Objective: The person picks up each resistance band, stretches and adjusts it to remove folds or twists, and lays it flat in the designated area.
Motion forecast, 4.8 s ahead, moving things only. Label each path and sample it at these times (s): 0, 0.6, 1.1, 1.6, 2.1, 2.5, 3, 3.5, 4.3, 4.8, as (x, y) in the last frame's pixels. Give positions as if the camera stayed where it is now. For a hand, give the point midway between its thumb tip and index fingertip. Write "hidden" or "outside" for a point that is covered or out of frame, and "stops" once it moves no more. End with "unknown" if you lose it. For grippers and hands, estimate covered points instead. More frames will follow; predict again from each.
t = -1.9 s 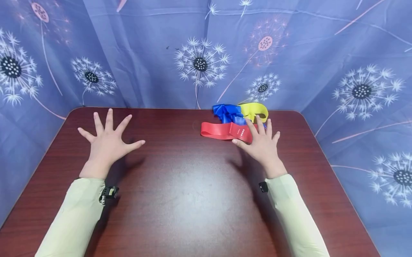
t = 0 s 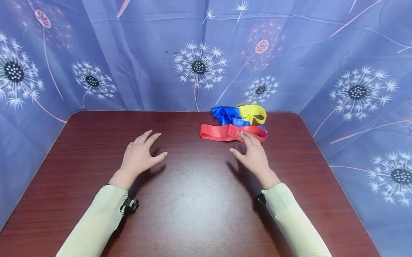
left hand: (165, 143) (176, 142) (183, 138) (188, 134) (194, 131) (199, 130) (206, 130) (212, 131) (216, 132) (215, 132)
right hand: (238, 141) (242, 138) (242, 136) (243, 134) (243, 132) (241, 130) (238, 128) (237, 128) (234, 129) (230, 130)

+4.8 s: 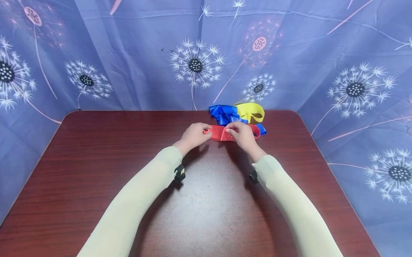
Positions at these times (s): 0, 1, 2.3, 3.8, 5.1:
red resistance band: (225, 133) (218, 136) (220, 140) (204, 159) (195, 161)
left hand: (213, 131) (208, 141) (192, 158) (167, 169) (157, 167)
right hand: (228, 129) (216, 137) (204, 150) (240, 144) (236, 147)

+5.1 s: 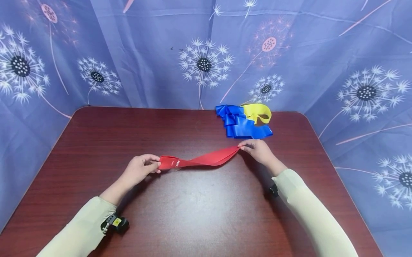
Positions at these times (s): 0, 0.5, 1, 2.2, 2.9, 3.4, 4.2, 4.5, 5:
red resistance band: (200, 160) (199, 156) (199, 152) (197, 157) (194, 164) (193, 168) (193, 171) (193, 173) (192, 178)
left hand: (163, 164) (160, 161) (159, 159) (154, 158) (151, 165) (150, 169) (150, 171) (149, 173) (147, 177)
right hand: (242, 147) (243, 145) (243, 143) (240, 150) (239, 159) (238, 163) (238, 166) (238, 169) (239, 173)

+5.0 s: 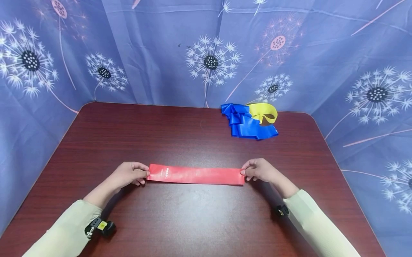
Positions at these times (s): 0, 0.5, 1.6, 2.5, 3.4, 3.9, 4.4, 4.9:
red resistance band: (196, 176) (195, 181) (195, 191) stops
left hand: (152, 174) (150, 179) (148, 190) (149, 193) (147, 195) (147, 195) (147, 195) (148, 188)
right hand: (243, 172) (244, 179) (245, 190) (244, 192) (245, 192) (246, 192) (246, 191) (248, 186)

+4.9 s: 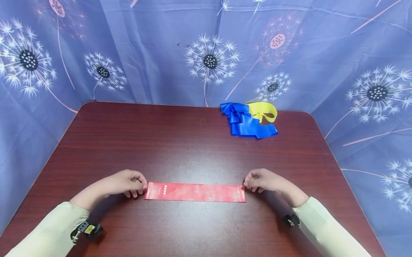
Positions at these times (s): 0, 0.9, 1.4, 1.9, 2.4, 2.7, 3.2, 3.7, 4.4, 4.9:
left hand: (148, 188) (164, 156) (172, 152) (179, 151) (186, 147) (190, 145) (199, 145) (205, 145) (208, 143) (206, 141)
right hand: (247, 185) (252, 155) (254, 146) (251, 139) (249, 136) (249, 135) (246, 134) (244, 136) (245, 136) (248, 131)

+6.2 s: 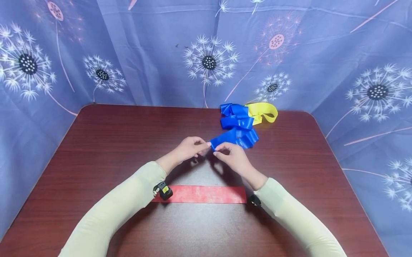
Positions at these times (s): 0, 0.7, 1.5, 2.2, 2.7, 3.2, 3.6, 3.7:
blue resistance band: (236, 138) (232, 141) (221, 146) stops
left hand: (211, 146) (204, 153) (197, 154) (195, 154) stops
right hand: (217, 152) (207, 160) (238, 142) (248, 140) (245, 141) stops

